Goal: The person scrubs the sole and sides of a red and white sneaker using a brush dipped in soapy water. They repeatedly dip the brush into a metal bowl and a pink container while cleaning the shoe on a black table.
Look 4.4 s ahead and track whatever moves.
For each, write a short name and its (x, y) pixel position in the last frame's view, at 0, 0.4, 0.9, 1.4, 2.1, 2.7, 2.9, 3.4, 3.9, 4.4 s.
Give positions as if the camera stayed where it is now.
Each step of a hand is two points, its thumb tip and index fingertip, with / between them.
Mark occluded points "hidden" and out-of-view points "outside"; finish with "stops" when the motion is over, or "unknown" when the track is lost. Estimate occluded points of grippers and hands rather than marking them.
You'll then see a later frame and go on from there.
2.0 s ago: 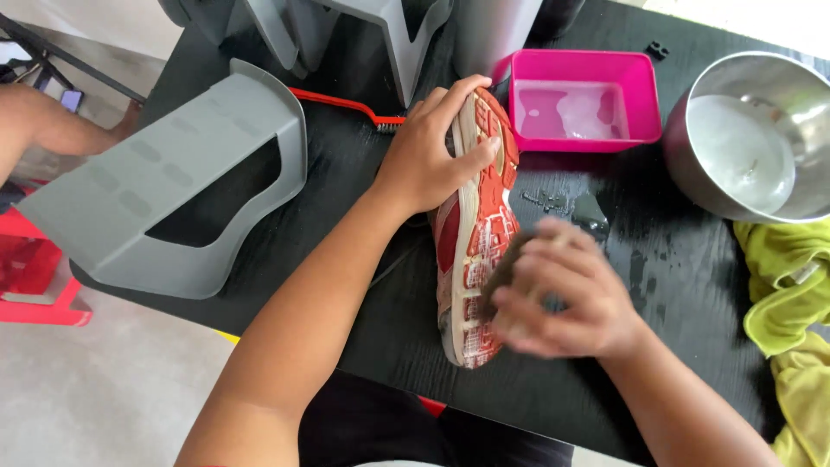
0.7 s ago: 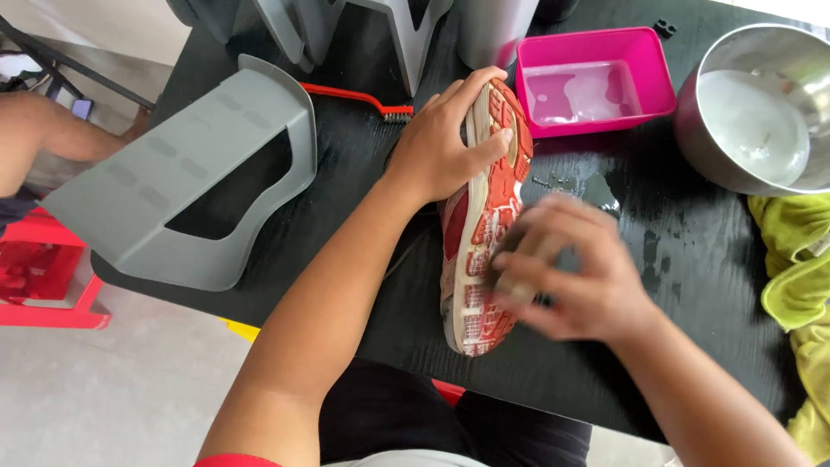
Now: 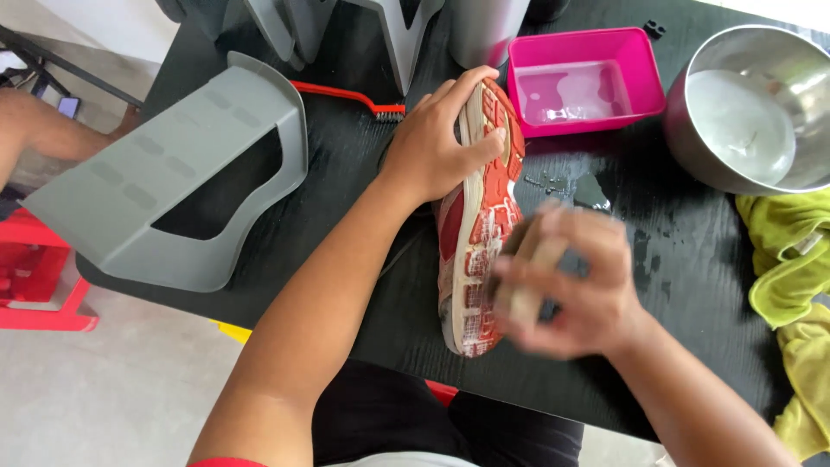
wooden scrub brush: (530, 272) (511, 327) (485, 337) (534, 276) (531, 285) (528, 261) (495, 354) (526, 262) (478, 350) (528, 274)
right hand: (495, 310)/(494, 274) (510, 375)/(477, 326) (489, 375)/(459, 346) (505, 341)/(498, 293) (512, 337)/(496, 299) (505, 319)/(495, 287) (506, 390)/(479, 354) (503, 333)/(491, 301) (488, 357)/(476, 337) (513, 340)/(494, 302)

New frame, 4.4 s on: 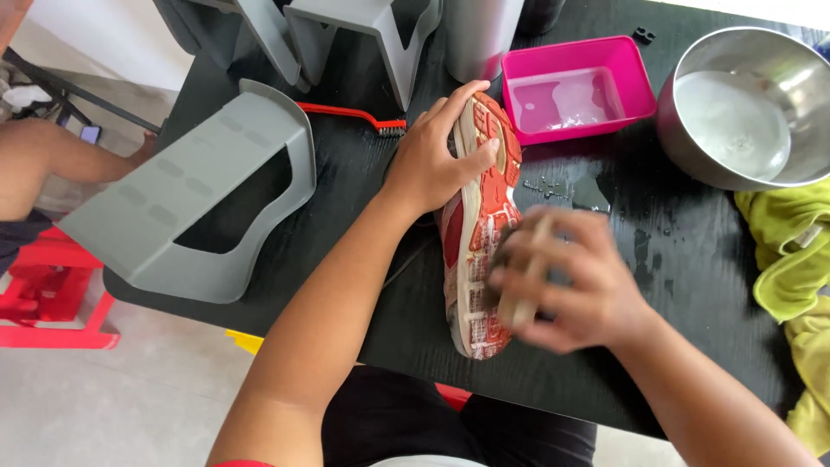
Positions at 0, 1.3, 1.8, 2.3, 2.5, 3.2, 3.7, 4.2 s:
wooden scrub brush: (524, 274) (506, 329) (516, 290) (506, 328) (521, 325) (526, 266) (496, 345) (519, 263)
left hand: (491, 145)/(485, 86) (490, 146)/(485, 87) (492, 145)/(487, 86) (493, 144)/(475, 92) (492, 147)/(471, 104) (489, 146)/(479, 96) stops
right hand: (512, 337)/(492, 302) (500, 368)/(473, 328) (505, 355)/(492, 301) (502, 378)/(480, 325) (510, 377)/(491, 331) (504, 319)/(497, 278) (517, 398)/(475, 347) (505, 313)/(499, 291)

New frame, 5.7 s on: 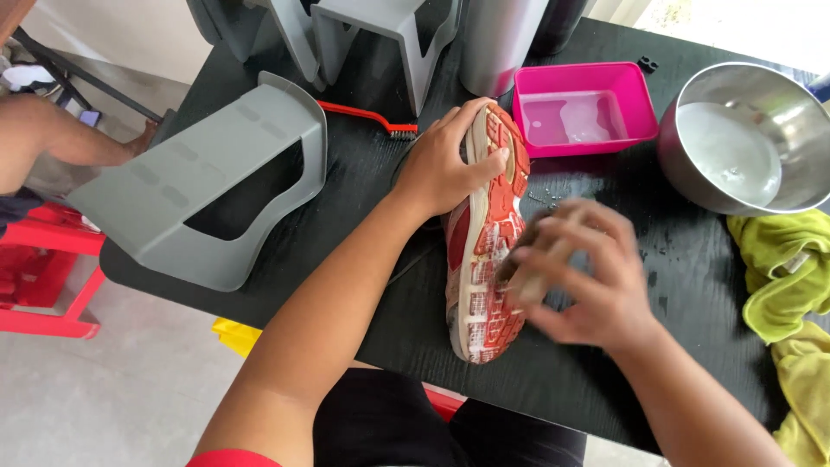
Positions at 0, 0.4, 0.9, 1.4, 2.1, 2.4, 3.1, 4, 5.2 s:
wooden scrub brush: (539, 259) (549, 250) (516, 332) (493, 343) (494, 351) (538, 292) (543, 253) (501, 349) (493, 337)
left hand: (499, 154)/(493, 109) (504, 151)/(493, 106) (504, 148)/(493, 105) (490, 122)/(494, 104) (470, 114)/(489, 102) stops
right hand: (511, 295)/(514, 275) (510, 301)/(517, 263) (505, 357)/(497, 326) (498, 383)/(478, 345) (498, 390)/(478, 350) (511, 331)/(508, 291) (511, 308)/(508, 267) (513, 392)/(487, 346) (497, 370)/(478, 341)

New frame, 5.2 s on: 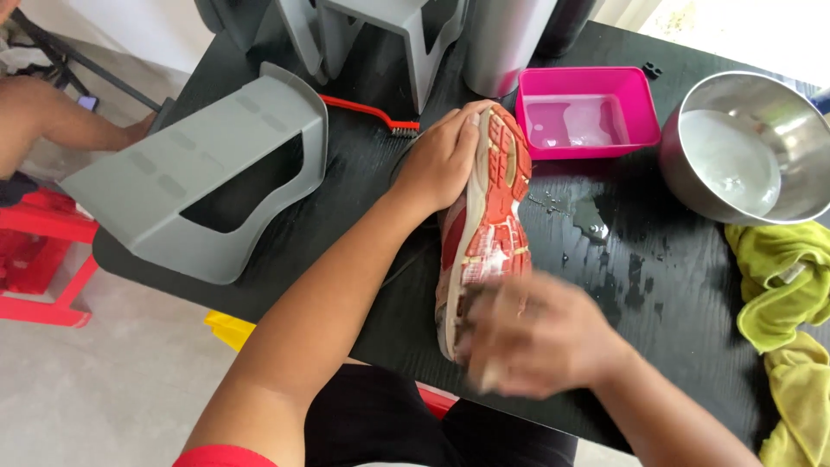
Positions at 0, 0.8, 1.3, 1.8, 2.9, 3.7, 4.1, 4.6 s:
wooden scrub brush: (490, 337) (514, 311) (541, 265) (517, 324) (529, 325) (500, 357) (497, 368) (514, 304)
right hand: (493, 371)/(475, 341) (509, 354)/(487, 319) (517, 302)/(521, 244) (511, 362)/(506, 313) (525, 367)/(514, 311) (512, 401)/(483, 351) (502, 406)/(478, 366) (496, 355)/(494, 307)

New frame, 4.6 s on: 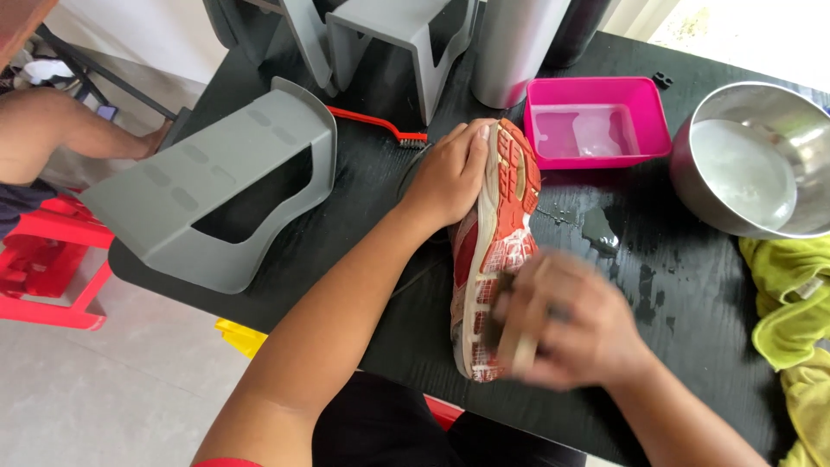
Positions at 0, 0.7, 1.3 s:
wooden scrub brush: (520, 320) (513, 320) (502, 388)
right hand: (502, 372)/(500, 324) (498, 357)/(495, 334) (533, 438)/(490, 381)

